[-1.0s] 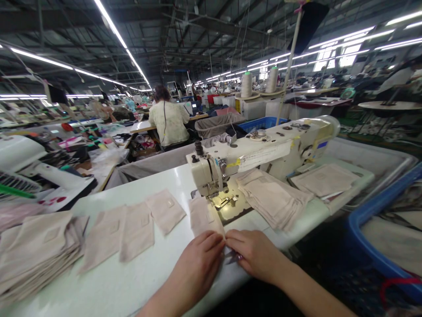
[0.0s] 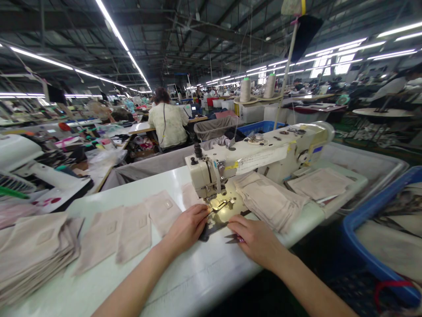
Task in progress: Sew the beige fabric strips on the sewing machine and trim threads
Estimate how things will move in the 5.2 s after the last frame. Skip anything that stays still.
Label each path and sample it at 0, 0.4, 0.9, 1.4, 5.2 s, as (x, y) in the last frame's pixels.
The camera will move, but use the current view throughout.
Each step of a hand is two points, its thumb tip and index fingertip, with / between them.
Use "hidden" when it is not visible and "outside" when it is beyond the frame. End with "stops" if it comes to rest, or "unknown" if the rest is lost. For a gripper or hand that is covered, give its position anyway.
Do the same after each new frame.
metal thread snips: (235, 239) (271, 208) (291, 198) (296, 209) hidden
beige fabric strip: (193, 201) (190, 196) (185, 200) (183, 213) hidden
stack of beige fabric strips: (36, 252) (36, 252) (36, 252) (36, 252) (37, 266)
left hand: (207, 218)/(214, 215) (206, 213)/(212, 210) (197, 223)/(203, 210) (190, 246)/(202, 230) (16, 255)/(8, 262)
right hand: (241, 236)/(229, 233) (270, 206)/(263, 196) (284, 194)/(278, 185) (278, 201)/(280, 190) unknown

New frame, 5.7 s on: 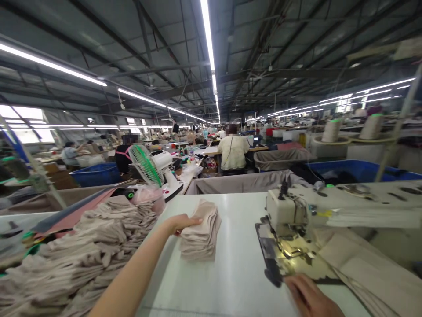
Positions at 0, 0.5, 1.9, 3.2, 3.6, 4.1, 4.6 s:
metal thread snips: hidden hidden outside outside outside (284, 299) (266, 271)
stack of beige fabric strips: (194, 234) (228, 244) (240, 255) (237, 264) (235, 266) (235, 266) (234, 271)

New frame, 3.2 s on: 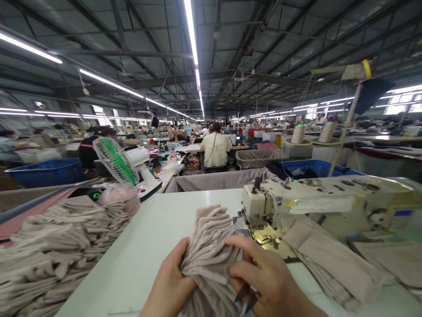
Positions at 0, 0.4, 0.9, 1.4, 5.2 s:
metal thread snips: (246, 298) (247, 299) (248, 281) (236, 260) (231, 275)
stack of beige fabric strips: (211, 257) (209, 260) (209, 259) (208, 264) (190, 268)
left hand: (198, 270)/(203, 251) (194, 275)/(201, 254) (192, 275)/(200, 252) (197, 266)/(200, 239) (9, 238)/outside
right hand: (241, 273)/(233, 279) (235, 283)/(236, 285) (235, 272)/(228, 257) (228, 256)/(223, 257) (215, 277)/(215, 297)

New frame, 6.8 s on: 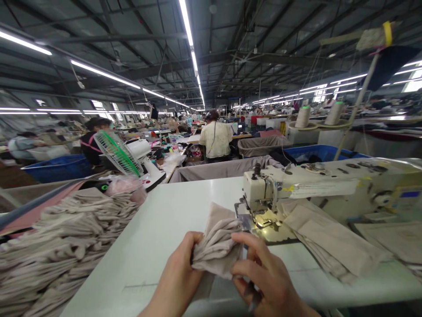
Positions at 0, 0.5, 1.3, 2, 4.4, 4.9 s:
metal thread snips: (252, 295) (261, 288) (250, 273) hidden (380, 241) (386, 248)
stack of beige fabric strips: (218, 245) (217, 245) (216, 253) (211, 280) hidden hidden
beige fabric strip: hidden hidden hidden hidden (326, 228) (313, 261)
left hand: (207, 258)/(206, 251) (204, 257)/(206, 248) (206, 262)/(204, 256) (205, 311)/(211, 271) unknown
right hand: (244, 272)/(236, 276) (232, 280)/(237, 261) (239, 262)/(233, 258) unknown

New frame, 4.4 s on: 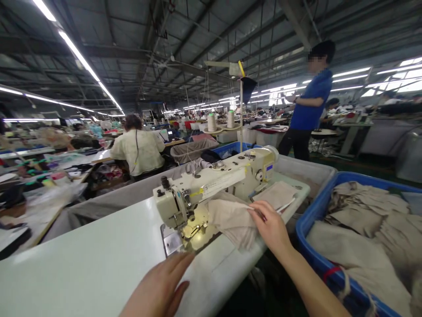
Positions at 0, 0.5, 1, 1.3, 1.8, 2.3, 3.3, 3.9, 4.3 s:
metal thread snips: (260, 214) (258, 222) (241, 232) (236, 240) (239, 244) (235, 260) outside outside outside
beige fabric strip: (234, 220) (220, 265) (215, 277) (202, 280) (200, 282) (193, 287) (184, 297) (185, 288) (185, 288)
right hand: (253, 211)/(248, 210) (242, 216)/(238, 212) (224, 228)/(223, 235) (225, 236)/(224, 236) (224, 237)/(229, 251) (220, 258)/(230, 274) (219, 308)/outside (217, 302)/(209, 310) (220, 305)/(210, 314)

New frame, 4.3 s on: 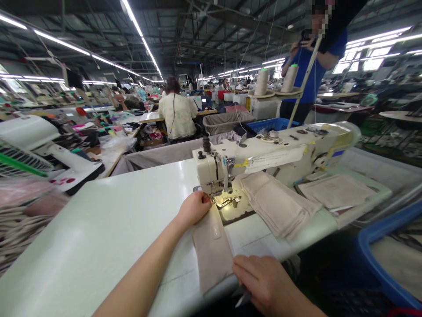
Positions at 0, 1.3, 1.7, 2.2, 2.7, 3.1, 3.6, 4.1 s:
metal thread snips: (243, 297) (244, 292) (236, 270) (244, 241) (285, 201) (287, 198) (289, 198) (293, 197)
beige fabric strip: (212, 247) (209, 232) (207, 223) (205, 215) (202, 206) (200, 200) (196, 193) (193, 187)
left hand: (207, 202)/(205, 207) (219, 282)/(237, 262) (220, 269)/(234, 253) (217, 251)/(228, 239) (213, 238)/(223, 227) (212, 227)/(221, 219) (210, 214)/(217, 211) (211, 207)/(215, 207)
right hand: (246, 276)/(236, 279) (248, 277)/(232, 267) (245, 266)/(227, 255) (252, 237)/(238, 230) (286, 202)/(285, 197) (287, 198)/(286, 197) (283, 197)/(287, 195) (288, 195)/(283, 194)

